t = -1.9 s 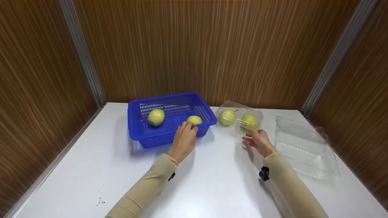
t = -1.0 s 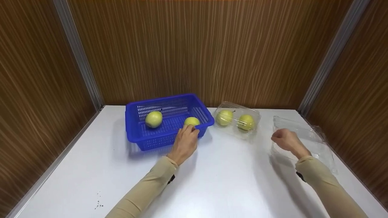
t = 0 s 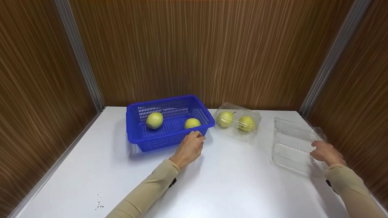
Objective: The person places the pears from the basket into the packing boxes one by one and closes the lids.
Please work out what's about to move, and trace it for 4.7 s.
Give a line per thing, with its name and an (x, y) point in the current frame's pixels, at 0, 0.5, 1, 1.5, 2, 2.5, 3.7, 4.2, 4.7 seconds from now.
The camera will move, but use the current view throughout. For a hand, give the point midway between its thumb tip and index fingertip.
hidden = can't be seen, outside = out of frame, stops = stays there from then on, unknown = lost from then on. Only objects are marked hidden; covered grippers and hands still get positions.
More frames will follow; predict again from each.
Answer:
clear plastic clamshell box: hidden hidden (292, 149) (287, 156) (283, 160) (283, 161) (281, 160) (277, 159) hidden
left hand: (208, 140) (207, 139) (205, 139) (205, 140) (209, 144) (218, 155) (237, 158) (237, 161) (223, 155)

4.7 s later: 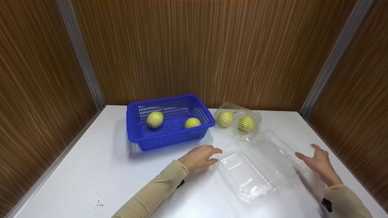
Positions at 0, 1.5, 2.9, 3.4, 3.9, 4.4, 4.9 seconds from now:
yellow pear: (192, 124) hidden hidden hidden (187, 116) (187, 110) (189, 114)
left hand: (223, 155) (203, 121) (198, 120) (193, 123) (194, 114) (194, 105) (196, 108)

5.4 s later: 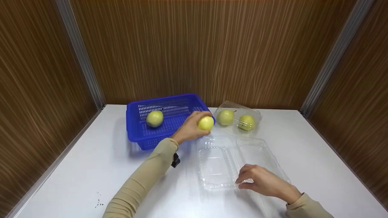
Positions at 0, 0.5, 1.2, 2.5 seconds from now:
yellow pear: hidden (216, 145) (224, 170) (224, 171)

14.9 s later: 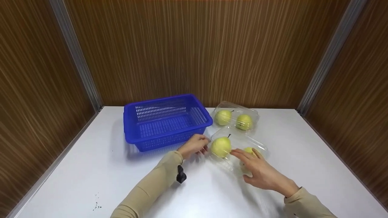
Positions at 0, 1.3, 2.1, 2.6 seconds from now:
yellow pear: (250, 157) (249, 148) stops
right hand: (240, 164) (266, 156) (266, 156) unknown

